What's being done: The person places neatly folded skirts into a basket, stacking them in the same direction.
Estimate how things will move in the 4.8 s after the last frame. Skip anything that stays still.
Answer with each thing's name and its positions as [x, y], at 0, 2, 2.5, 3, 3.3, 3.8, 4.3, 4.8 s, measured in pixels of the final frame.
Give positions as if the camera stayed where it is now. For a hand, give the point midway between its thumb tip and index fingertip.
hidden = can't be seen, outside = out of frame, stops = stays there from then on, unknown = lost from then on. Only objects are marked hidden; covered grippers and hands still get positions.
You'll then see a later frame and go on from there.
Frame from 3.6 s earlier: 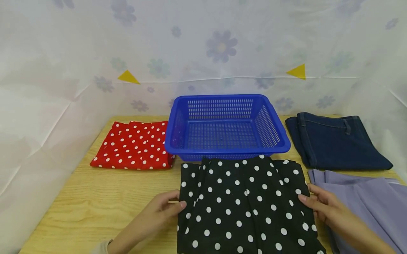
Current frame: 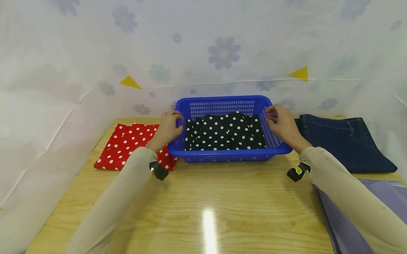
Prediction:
lavender skirt: [362, 220] [362, 220] [330, 215] [309, 212] [276, 208] [237, 206] stops

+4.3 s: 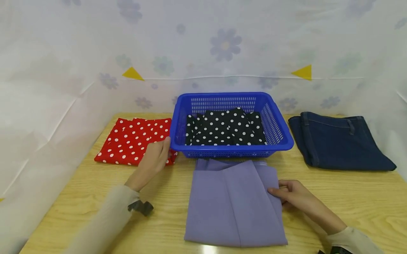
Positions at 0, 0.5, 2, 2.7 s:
lavender skirt: [235, 203] [236, 203] [246, 202] [239, 130]
left hand: [172, 147] [195, 193] [205, 189] [200, 121]
right hand: [269, 189] [270, 193] [285, 184] [275, 112]

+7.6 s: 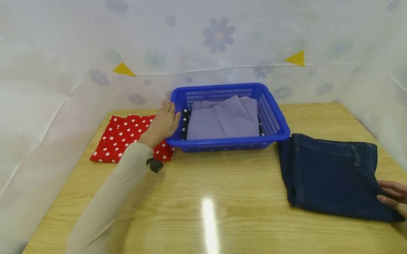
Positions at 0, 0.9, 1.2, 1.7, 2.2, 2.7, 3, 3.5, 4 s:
dark blue denim skirt: [331, 176] [277, 196] [255, 195] [230, 196] stops
right hand: [375, 185] [323, 203] [298, 197] [272, 199] [274, 191] [272, 184] [270, 186] [269, 188] [269, 190]

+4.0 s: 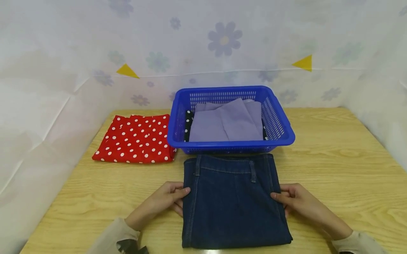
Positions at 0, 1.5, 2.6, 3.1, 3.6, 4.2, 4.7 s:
dark blue denim skirt: [233, 202] [239, 209] [244, 199] [245, 189] [244, 177] [241, 154] [236, 130]
left hand: [195, 193] [188, 200] [187, 188] [183, 179] [188, 169] [186, 144] [191, 123]
right hand: [271, 195] [296, 197] [309, 186] [309, 175] [306, 163] [294, 143] [286, 120]

